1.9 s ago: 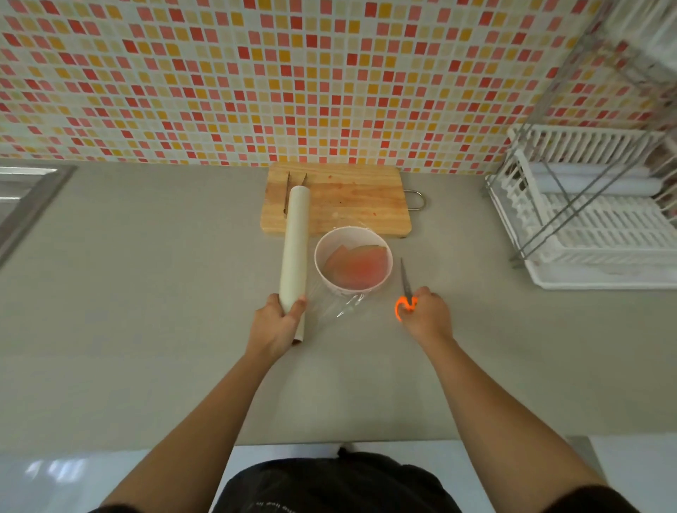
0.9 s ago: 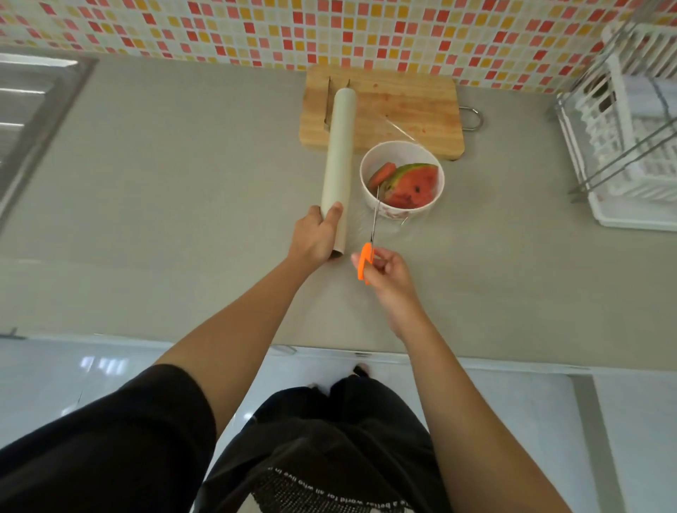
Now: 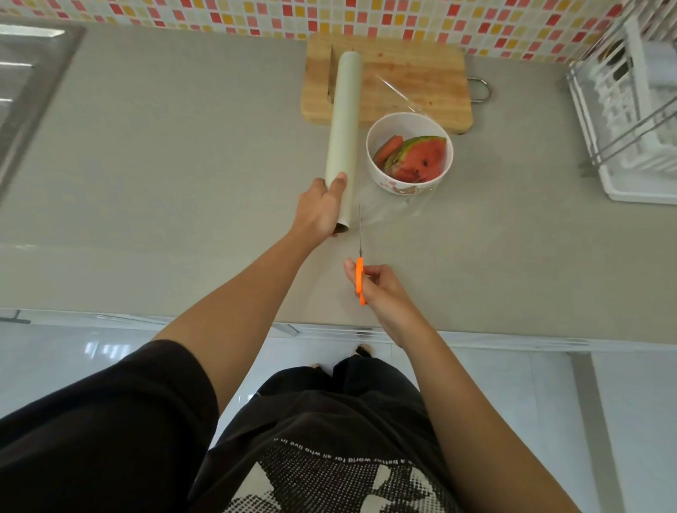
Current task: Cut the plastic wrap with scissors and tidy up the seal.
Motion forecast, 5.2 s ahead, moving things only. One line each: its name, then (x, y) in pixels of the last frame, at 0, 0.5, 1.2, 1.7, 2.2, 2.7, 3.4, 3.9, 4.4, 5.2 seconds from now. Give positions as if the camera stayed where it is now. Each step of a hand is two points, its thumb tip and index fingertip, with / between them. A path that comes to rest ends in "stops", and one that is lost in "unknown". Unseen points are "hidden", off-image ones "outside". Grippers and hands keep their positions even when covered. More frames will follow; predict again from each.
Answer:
roll of plastic wrap: (343, 141) (342, 140) (343, 137) (340, 143) (336, 146) (327, 155) (310, 151) (289, 153) (275, 151) (262, 140)
orange-handled scissors: (360, 258) (350, 253) (354, 234) (357, 214) (354, 182) (344, 174) (337, 150) (331, 132) (323, 122) (314, 128)
left hand: (340, 173)/(337, 198) (339, 172)/(338, 194) (336, 172)/(335, 194) (333, 180)/(335, 201) (329, 183)/(332, 203) (314, 194)/(318, 211) (291, 184)/(294, 210) (268, 186)/(265, 207) (250, 182)/(252, 204) (234, 164)/(248, 184)
right hand: (347, 261)/(352, 273) (336, 255)/(340, 270) (343, 240)/(345, 251) (347, 217)/(350, 228) (344, 182)/(347, 198) (330, 176)/(335, 194) (325, 147)/(330, 167) (318, 124)/(324, 148) (312, 112)/(316, 136) (300, 111)/(299, 132)

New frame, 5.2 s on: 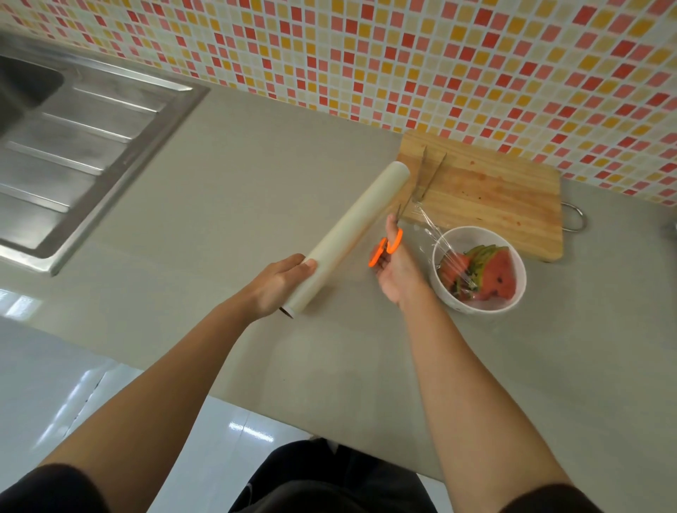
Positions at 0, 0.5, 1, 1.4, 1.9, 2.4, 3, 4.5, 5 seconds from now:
roll of plastic wrap: (344, 238) (324, 245) (299, 261) stops
orange-handled scissors: (396, 230) (399, 214) (334, 291) (329, 311) (430, 275) stops
white bowl of watermelon covered with plastic wrap: (478, 270) (478, 270) (478, 270) (478, 270) (478, 270) (466, 268) (464, 292) (473, 293) (473, 293)
left hand: (313, 260)/(318, 274) (286, 266)/(300, 279) (277, 284)/(286, 292) (283, 292)/(284, 285) (324, 248)/(324, 230) (422, 259)/(427, 270) (426, 240)/(446, 264) (452, 236)/(443, 251) (448, 240)/(444, 256)
right hand: (387, 215)/(380, 233) (391, 199)/(382, 220) (331, 295)/(341, 296) (327, 311)/(342, 302) (510, 237)/(498, 237) (549, 248)/(495, 255) (539, 262)/(503, 295) (519, 245)/(502, 260) (512, 249)/(500, 254)

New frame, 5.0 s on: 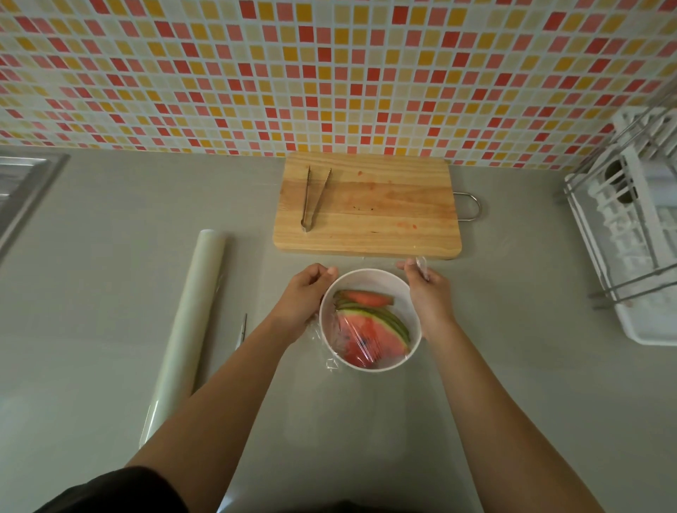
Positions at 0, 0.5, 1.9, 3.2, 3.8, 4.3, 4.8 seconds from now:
white bowl of watermelon covered with plastic wrap: (370, 319) (370, 319) (371, 322) (368, 319) (365, 324) (364, 326) (364, 334)
left hand: (337, 269)/(335, 287) (336, 288)/(346, 277) (321, 297)/(344, 281) (290, 288)/(336, 313) (293, 256)/(318, 269) (292, 284)/(317, 330) (336, 278)/(334, 302)
right hand: (405, 259)/(395, 268) (414, 290)/(406, 258) (421, 279)/(385, 284) (412, 267)/(382, 298) (412, 288)/(396, 314) (405, 265)/(378, 299) (386, 274)/(376, 301)

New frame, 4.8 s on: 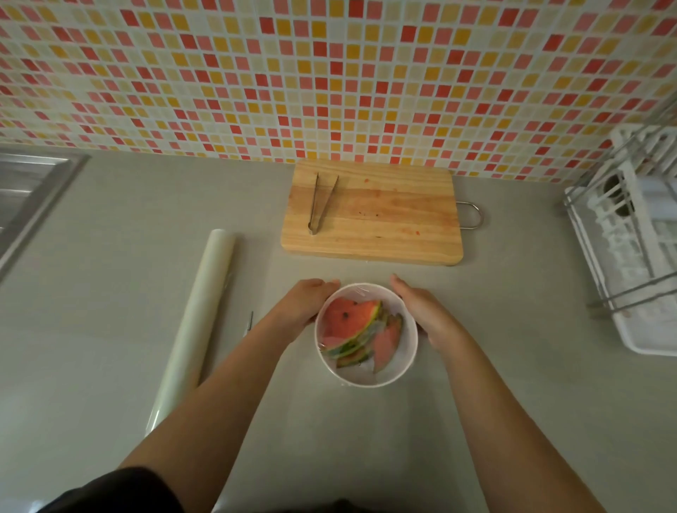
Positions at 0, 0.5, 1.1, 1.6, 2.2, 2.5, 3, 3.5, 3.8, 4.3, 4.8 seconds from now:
left hand: (340, 279)/(338, 302) (343, 272)/(352, 296) (353, 272)/(362, 286) (348, 264)/(358, 277) (353, 281)/(354, 284) (339, 287)/(350, 276) (287, 277)/(306, 267) (321, 278)/(355, 283) (321, 271)/(362, 293) (288, 283)/(325, 309) (304, 287)/(345, 290)
right hand: (389, 277)/(379, 303) (394, 285)/(386, 304) (382, 284)/(374, 293) (392, 275)/(378, 284) (382, 296)/(384, 298) (401, 300)/(398, 277) (459, 296)/(436, 275) (419, 290)/(381, 287) (415, 283)/(374, 301) (443, 296)/(401, 305) (393, 259)/(352, 283)

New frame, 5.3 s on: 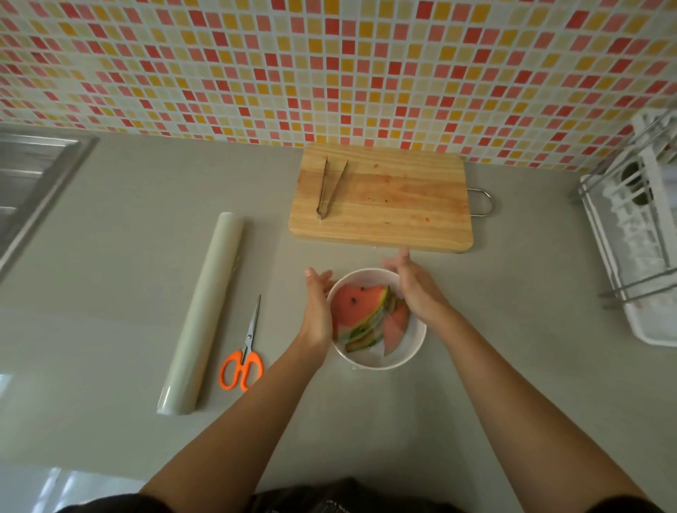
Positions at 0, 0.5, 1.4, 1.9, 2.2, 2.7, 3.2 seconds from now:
white bowl of watermelon covered with plastic wrap: (376, 318) (372, 302) (374, 304) (371, 303) stops
left hand: (304, 275)/(340, 286) (289, 254)/(325, 255) (315, 252)/(350, 271) (314, 253)/(331, 272) (303, 255)/(329, 278) (293, 306)/(325, 330) (302, 309)/(339, 330)
right hand: (407, 243)/(379, 270) (439, 293)/(402, 295) (435, 282)/(398, 286) (436, 275)/(398, 288) (434, 276)/(394, 287) (451, 291)/(407, 293) (441, 292)/(398, 292)

